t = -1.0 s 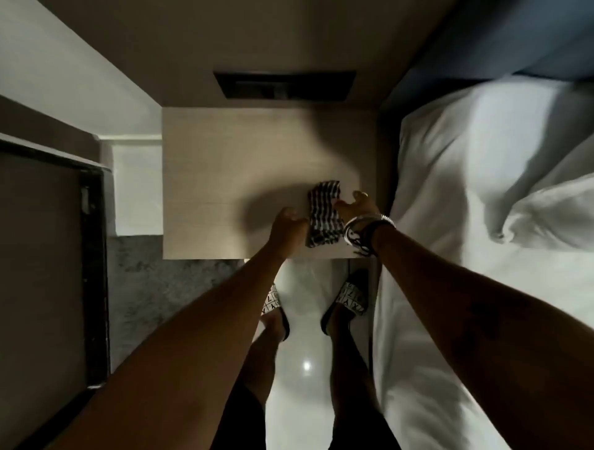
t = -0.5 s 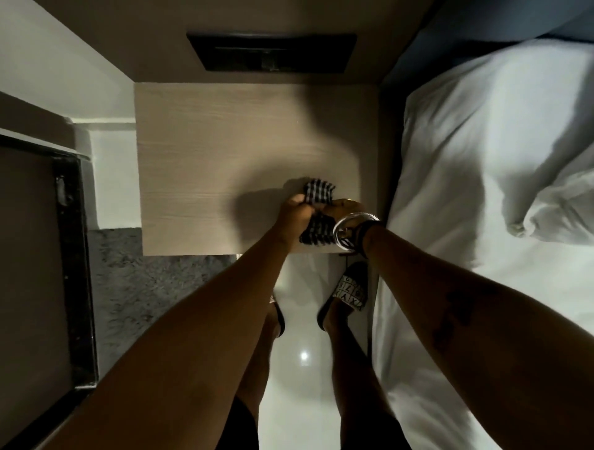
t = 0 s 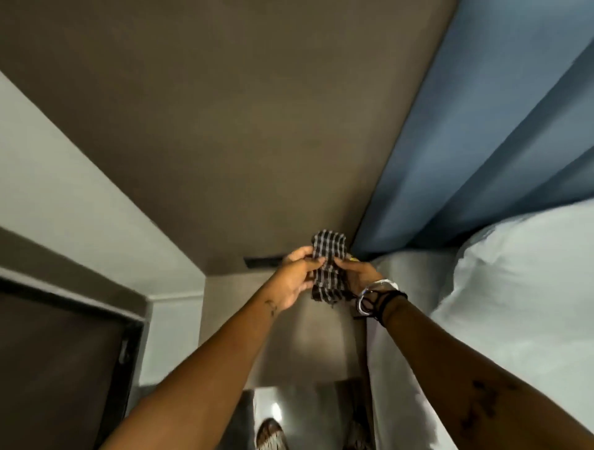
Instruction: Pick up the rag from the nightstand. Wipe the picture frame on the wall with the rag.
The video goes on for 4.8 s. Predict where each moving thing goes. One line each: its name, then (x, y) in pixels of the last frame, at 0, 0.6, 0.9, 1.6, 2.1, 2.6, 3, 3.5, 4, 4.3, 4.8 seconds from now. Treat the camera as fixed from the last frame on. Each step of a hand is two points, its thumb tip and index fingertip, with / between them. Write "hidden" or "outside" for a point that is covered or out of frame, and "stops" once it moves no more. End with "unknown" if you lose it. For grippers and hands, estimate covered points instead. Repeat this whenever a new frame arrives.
black and white checkered rag: (329, 266) (510, 6) hidden hidden hidden hidden hidden hidden hidden hidden hidden
left hand: (323, 264)/(322, 255) outside unknown
right hand: (326, 263)/(319, 256) (523, 0)/outside unknown

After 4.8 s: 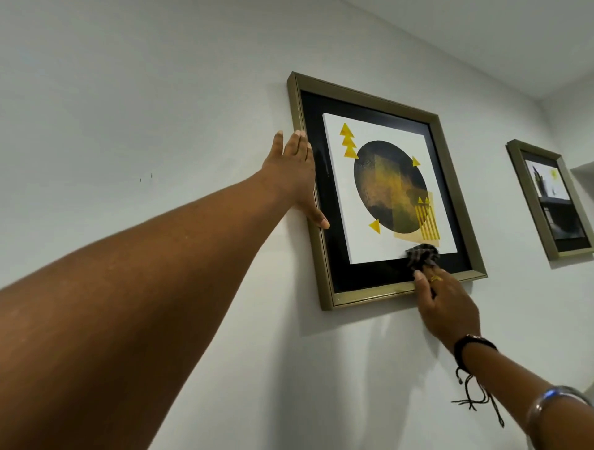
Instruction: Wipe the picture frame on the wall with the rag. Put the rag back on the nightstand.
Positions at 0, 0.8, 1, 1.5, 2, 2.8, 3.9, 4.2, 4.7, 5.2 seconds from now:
black and white checkered rag: (423, 257) (337, 265) (338, 257) (319, 155) (324, 180) (358, 286) (403, 278) (408, 322) outside hidden
left hand: (327, 223)/(309, 140) (327, 223)/(309, 140) (331, 216)/(309, 142) (337, 167)/(309, 139) (340, 181)/(310, 144) (328, 198)/(310, 145) (327, 218)/(308, 158) (332, 259)/(313, 194) outside unknown
right hand: (421, 274)/(419, 267) (327, 275)/(330, 307) (331, 261)/(317, 280) (330, 181)/(321, 186) (324, 224)/(322, 210) (371, 314)/(359, 286) (410, 303)/(401, 293) (409, 300)/(409, 301) outside unknown

